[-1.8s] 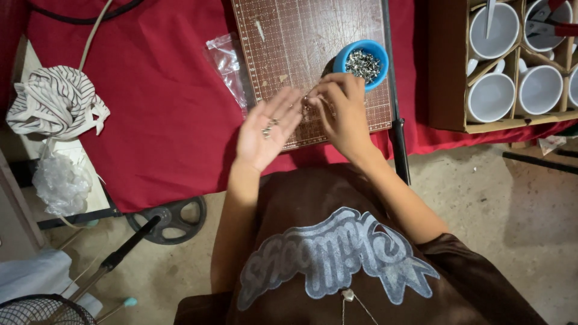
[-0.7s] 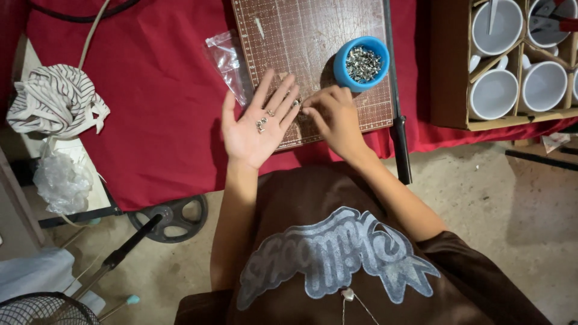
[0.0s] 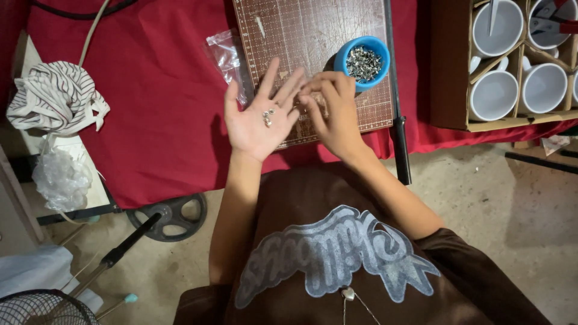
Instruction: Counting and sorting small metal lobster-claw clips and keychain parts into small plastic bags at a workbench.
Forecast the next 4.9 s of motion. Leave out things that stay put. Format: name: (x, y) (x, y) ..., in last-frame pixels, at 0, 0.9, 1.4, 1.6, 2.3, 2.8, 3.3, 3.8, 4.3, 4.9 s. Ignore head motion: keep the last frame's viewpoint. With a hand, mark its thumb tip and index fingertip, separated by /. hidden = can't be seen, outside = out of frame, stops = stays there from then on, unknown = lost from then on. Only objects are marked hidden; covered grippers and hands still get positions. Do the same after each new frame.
handful of small metal clips: (267, 117) (258, 120) (266, 118) (258, 118) (259, 122) (257, 116) (247, 118) hidden hidden hidden
left hand: (232, 80)/(278, 58) (224, 85)/(272, 65) (230, 83)/(276, 64) (225, 83)/(271, 61) (226, 83)/(269, 63) (222, 85)/(253, 49) (215, 90)/(245, 58) (219, 89)/(258, 56) (270, 96)/(256, 73) (290, 107)/(273, 71)
right hand: (302, 102)/(305, 93) (297, 103)/(300, 96) (276, 118)/(274, 109) (293, 105)/(294, 96) (282, 108)/(283, 98) (266, 126)/(273, 114) (293, 109)/(298, 102) (259, 125)/(259, 110) (301, 103)/(304, 95) (292, 109)/(288, 77)

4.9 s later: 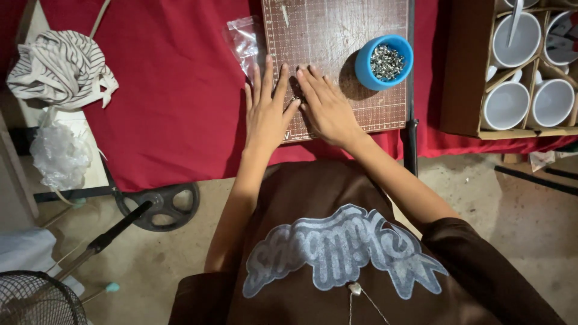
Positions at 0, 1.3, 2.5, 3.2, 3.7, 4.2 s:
handful of small metal clips: hidden hidden (336, 80) (301, 100) (285, 102) (256, 99)
pile of small metal clips: (297, 97) (313, 95) stops
left hand: (300, 103)/(286, 65) (279, 89)/(270, 60) (329, 42)/(369, 32) (303, 66)/(340, 52) (287, 71)/(316, 56) (251, 71)/(272, 47)
right hand: (302, 105)/(302, 72) (380, 72)/(366, 54) (337, 98)/(325, 79) (323, 110)/(319, 101) (317, 98)/(322, 88) (326, 87)/(331, 84)

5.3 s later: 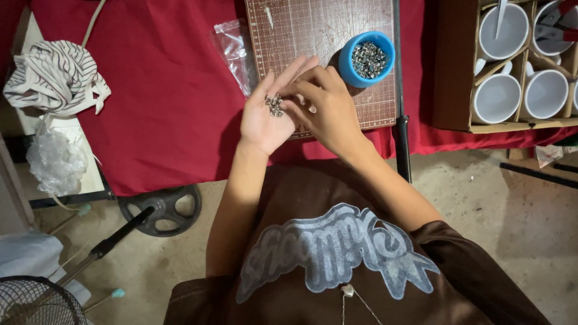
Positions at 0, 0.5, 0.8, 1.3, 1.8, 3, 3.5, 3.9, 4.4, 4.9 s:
handful of small metal clips: (275, 106) (263, 104) (259, 104) (264, 106) (252, 99) (260, 100) (251, 101) (259, 101) (244, 101) (265, 108)
left hand: (268, 72)/(303, 57) (256, 75)/(284, 58) (250, 75)/(278, 57) (259, 74)/(294, 62) (240, 67)/(273, 47) (250, 69)/(287, 54) (241, 70)/(271, 48) (247, 69)/(283, 52) (233, 71)/(263, 51) (245, 71)/(293, 64)
right hand: (284, 108)/(284, 90) (309, 94)/(310, 88) (305, 99)/(306, 89) (285, 99)/(288, 90) (292, 95)/(294, 79) (273, 102)/(272, 92) (308, 95)/(307, 89) (281, 100)/(283, 85) (310, 92)/(312, 84) (280, 102)/(281, 91)

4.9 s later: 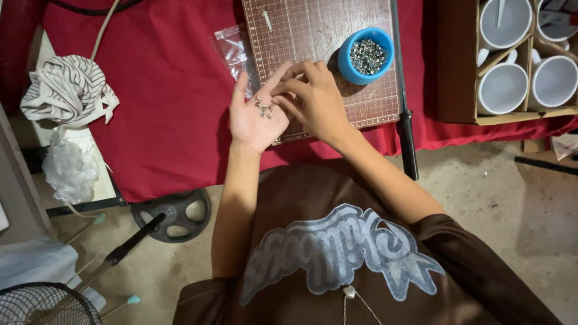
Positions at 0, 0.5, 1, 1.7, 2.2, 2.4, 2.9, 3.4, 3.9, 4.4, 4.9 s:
handful of small metal clips: (264, 108) (255, 107) (260, 104) (260, 107) (249, 110) (251, 109) (262, 106) (261, 105) (251, 105) (253, 102) hidden
left hand: (242, 72)/(289, 64) (250, 77)/(276, 57) (253, 73)/(280, 52) (246, 74)/(280, 57) (237, 77)/(272, 59) (237, 77)/(271, 59) (251, 76)/(284, 61) (254, 76)/(285, 61) (239, 76)/(271, 58) (244, 73)/(280, 56) (230, 78)/(273, 59)
right hand: (277, 103)/(277, 91) (301, 96)/(301, 84) (267, 115)/(274, 103) (279, 105)/(277, 92) (297, 92)/(300, 82) (273, 108)/(281, 99) (268, 121)/(275, 107) (266, 117)/(274, 106) (300, 97)/(304, 90) (275, 109)/(276, 100) (262, 115)/(262, 100)

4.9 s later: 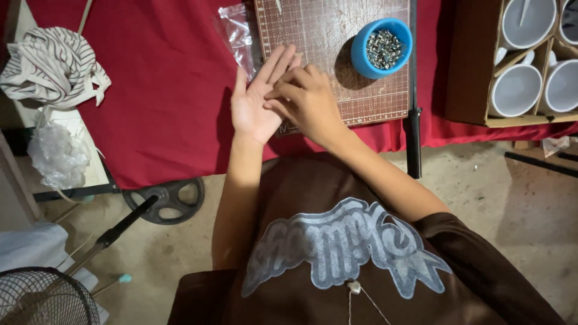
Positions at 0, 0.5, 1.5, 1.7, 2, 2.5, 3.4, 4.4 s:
handful of small metal clips: hidden hidden hidden hidden hidden (372, 58) hidden (296, 98)
left hand: (235, 66)/(281, 48) (237, 62)/(275, 42) (256, 73)/(249, 49) (255, 73)/(252, 58) (287, 78)/(282, 73) (269, 76)/(275, 67) (327, 23)/(343, 14) (276, 56)/(329, 50)
right hand: (269, 107)/(270, 92) (297, 91)/(293, 80) (362, 91)/(359, 85) (371, 88)/(371, 81) (387, 54)/(387, 40) (375, 60)/(368, 47) (370, 50)/(373, 33) (339, 78)/(338, 65)

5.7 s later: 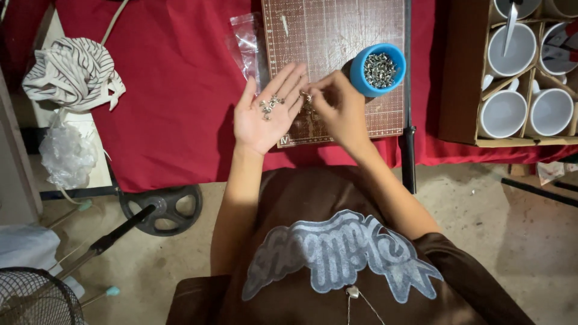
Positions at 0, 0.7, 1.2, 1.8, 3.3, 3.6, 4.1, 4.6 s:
left hand: (252, 75)/(294, 64) (248, 74)/(292, 61) (249, 76)/(292, 66) (250, 72)/(296, 63) (240, 69)/(293, 60) (244, 71)/(298, 62) (239, 71)/(293, 61) (230, 70)/(284, 56)
right hand: (311, 93)/(312, 86) (288, 103)/(292, 90) (311, 95)/(319, 92) (286, 103)/(288, 88) (308, 108)/(319, 103) (290, 99)/(293, 86) (315, 93)/(319, 85) (328, 98)/(327, 92)

